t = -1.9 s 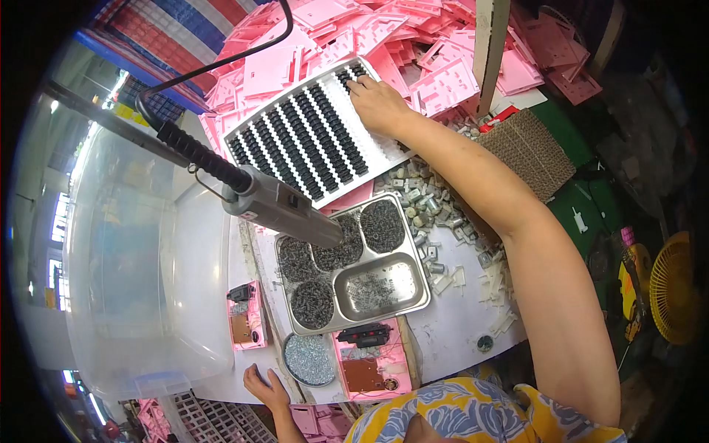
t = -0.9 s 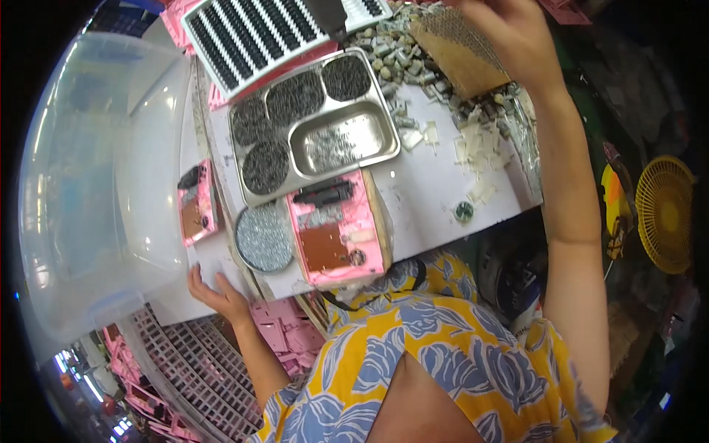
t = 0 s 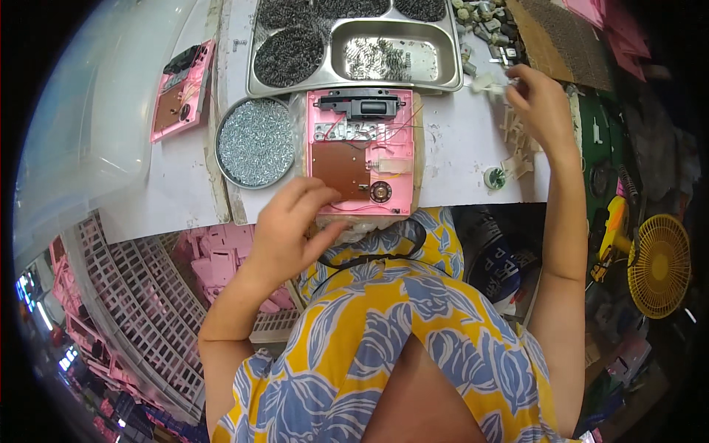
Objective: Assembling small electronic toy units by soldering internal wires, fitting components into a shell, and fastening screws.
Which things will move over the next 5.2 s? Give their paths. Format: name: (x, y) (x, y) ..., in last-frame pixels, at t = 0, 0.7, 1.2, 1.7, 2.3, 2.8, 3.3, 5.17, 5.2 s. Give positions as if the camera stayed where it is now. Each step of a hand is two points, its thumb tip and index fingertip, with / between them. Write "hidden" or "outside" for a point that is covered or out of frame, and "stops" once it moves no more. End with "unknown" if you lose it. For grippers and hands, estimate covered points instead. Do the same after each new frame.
small silver motor: hidden hidden hidden (483, 69) (428, 180) (475, 193) (554, 180) (458, 193) (457, 192)
white plastic part with pin: (485, 83) (467, 117) stops
left hand: (339, 223)/(335, 200) (396, 143)/(380, 137) (389, 137)/(381, 137) (351, 128)/(347, 110) (418, 197)/(417, 170) (453, 206)/(476, 177) outside (432, 209)/(435, 179) (431, 208)/(435, 178)
right hand: (514, 87)/(512, 76) (481, 124)/(485, 115) (480, 57)/(466, 39) (481, 73)/(493, 62) (450, 178)/(444, 159) (485, 190)/(480, 189) (554, 202)/(536, 156) (455, 213)/(453, 171) (453, 213)/(452, 170)

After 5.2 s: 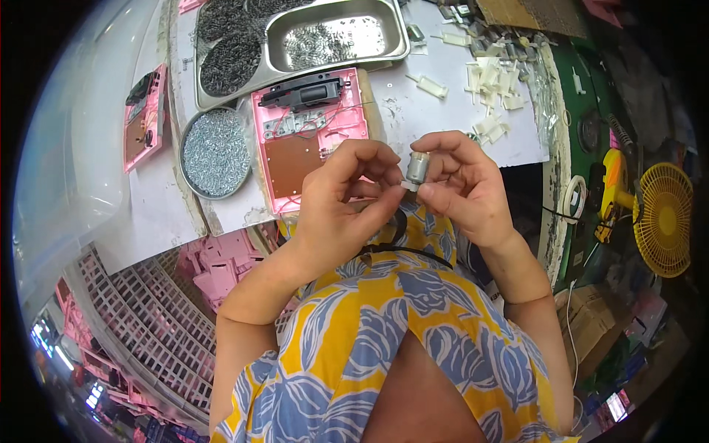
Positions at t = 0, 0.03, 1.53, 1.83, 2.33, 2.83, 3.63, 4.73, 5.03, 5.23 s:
small silver motor: (418, 167) (417, 166) (418, 141) (365, 131) (349, 115) stops
black soldering iron: hidden hidden hidden hidden hidden hidden hidden (626, 211) (548, 167) (457, 167)
left hand: (395, 190)/(391, 156) (395, 189)/(391, 156) (336, 118)/(329, 109) (291, 133)/(285, 130) (302, 124)/(292, 123) (303, 114)/(298, 110) (275, 145)/(265, 136) (323, 130)/(319, 123) (335, 131)/(330, 123) (338, 132)/(334, 124)
right hand: (420, 190)/(413, 144) (418, 190)/(412, 144) (419, 155)/(418, 131) (377, 139)/(374, 114) (365, 121)/(366, 106) (343, 127)/(342, 112) (351, 141)/(346, 133) (645, 214)/(644, 210) (550, 178)/(555, 155) (439, 171)/(451, 147)

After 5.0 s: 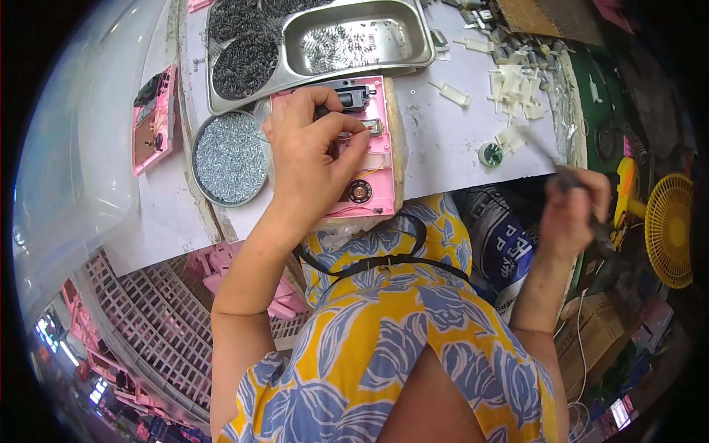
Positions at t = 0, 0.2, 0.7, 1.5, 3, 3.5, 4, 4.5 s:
black soldering iron: (569, 182) (483, 180) (469, 179) (467, 183) (457, 185) (479, 182) (483, 176) (484, 173)
right hand: (572, 193)/(577, 170) (465, 184)/(478, 160) (445, 181)/(457, 157) (444, 185)/(459, 161) (433, 179)/(443, 163) (457, 177)/(472, 158) (461, 172)/(477, 154) (465, 171)/(481, 153)

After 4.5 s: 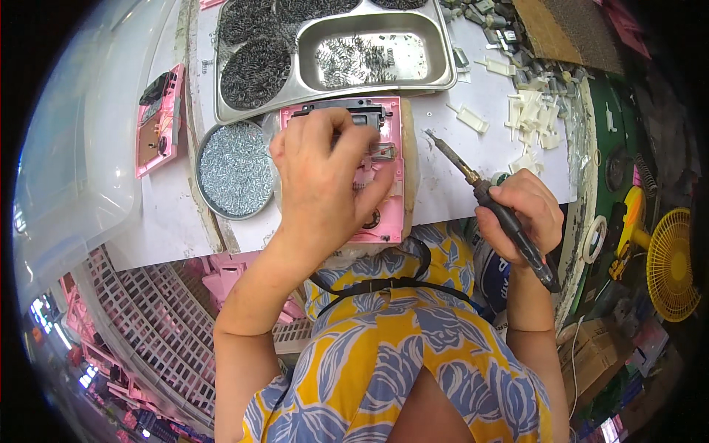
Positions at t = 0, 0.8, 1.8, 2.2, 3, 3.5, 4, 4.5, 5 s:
black soldering iron: (496, 208) (499, 185) (381, 147) (390, 120) (424, 173) (456, 198) (436, 192) (442, 197) (446, 195)
left hand: (380, 164)/(369, 143) (329, 181)/(327, 172) (336, 142)/(332, 134) (333, 150)/(335, 140) (346, 139)/(336, 130) (338, 142)/(330, 138) stops
right hand: (476, 203)/(495, 188) (468, 175)/(495, 155) (345, 138)/(328, 99) (347, 138)/(331, 77) (385, 179)/(388, 141) (434, 195)/(434, 172) (413, 189)/(409, 171) (421, 193)/(412, 180) (426, 192)/(422, 177)

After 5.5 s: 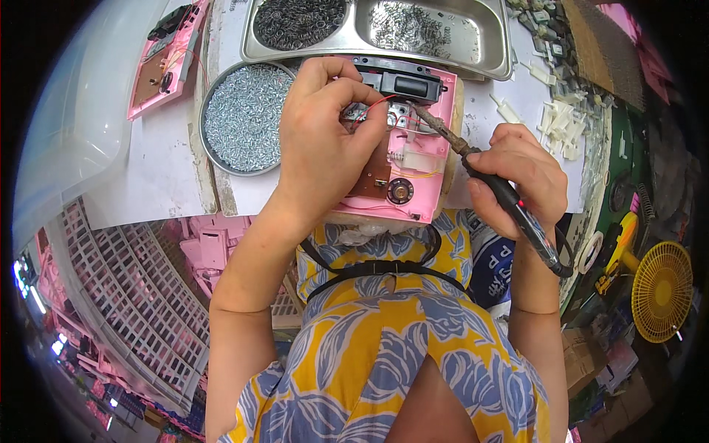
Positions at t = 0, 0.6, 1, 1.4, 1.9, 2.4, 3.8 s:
black soldering iron: (494, 183) (487, 180) (486, 178) (489, 172) (492, 171) (510, 182) (532, 201)
left hand: (377, 109)/(370, 99) (381, 107)/(371, 101) (380, 105)/(371, 100) (377, 102)/(370, 98) (382, 106)/(373, 102) (382, 107)/(373, 103) (401, 172)/(402, 162)
right hand: (468, 176)/(476, 159) (458, 168)/(458, 151) (456, 165)/(459, 148) (459, 163)/(464, 141) (464, 162)/(467, 141) (485, 175)/(495, 155) (509, 212)/(531, 181)

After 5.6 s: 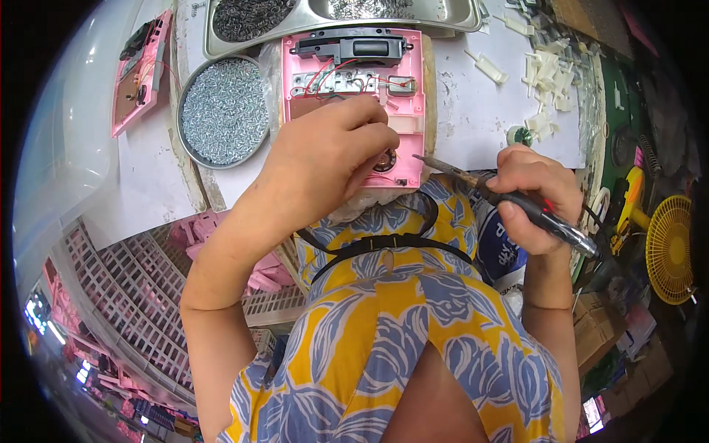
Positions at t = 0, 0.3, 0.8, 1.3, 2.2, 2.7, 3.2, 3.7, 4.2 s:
black soldering iron: (507, 199) (496, 200) (495, 200) (634, 194) hidden hidden hidden hidden hidden
left hand: (373, 155)/(388, 142) (367, 161)/(386, 145) (370, 163)/(387, 146) (358, 164)/(369, 150) (370, 151)/(379, 135) (385, 99)/(406, 81) (350, 105)/(369, 84) (362, 113)/(381, 81) (341, 132)/(372, 98)
right hand: (499, 206)/(496, 181) (480, 205)/(476, 184) (473, 202)/(468, 183) (635, 191)/(640, 176) (542, 167)/(537, 152) (442, 140)/(445, 117) (406, 89)/(426, 89) (428, 78)/(437, 83) (414, 86)/(429, 93)

